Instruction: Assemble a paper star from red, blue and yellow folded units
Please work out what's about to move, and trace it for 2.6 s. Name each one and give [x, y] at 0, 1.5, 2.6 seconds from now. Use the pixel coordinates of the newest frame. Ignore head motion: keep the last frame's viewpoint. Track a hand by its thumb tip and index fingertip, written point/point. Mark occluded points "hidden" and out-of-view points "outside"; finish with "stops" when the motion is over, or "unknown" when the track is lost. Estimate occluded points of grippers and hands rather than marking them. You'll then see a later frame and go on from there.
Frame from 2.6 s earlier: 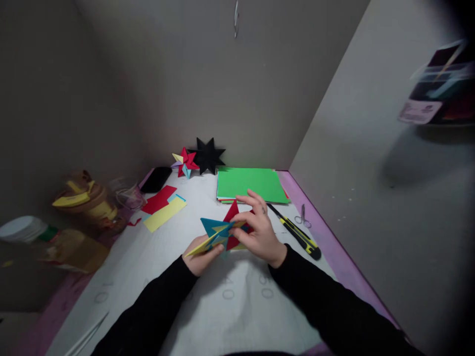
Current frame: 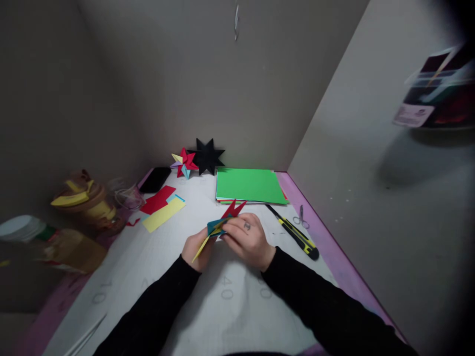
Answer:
red, blue and yellow paper star: [218, 227] [221, 232] [206, 218]
left hand: [216, 236]/[221, 226] [224, 243]/[229, 242] [191, 216]/[205, 208]
right hand: [227, 236]/[223, 229] [230, 237]/[224, 234] [231, 217]/[233, 198]

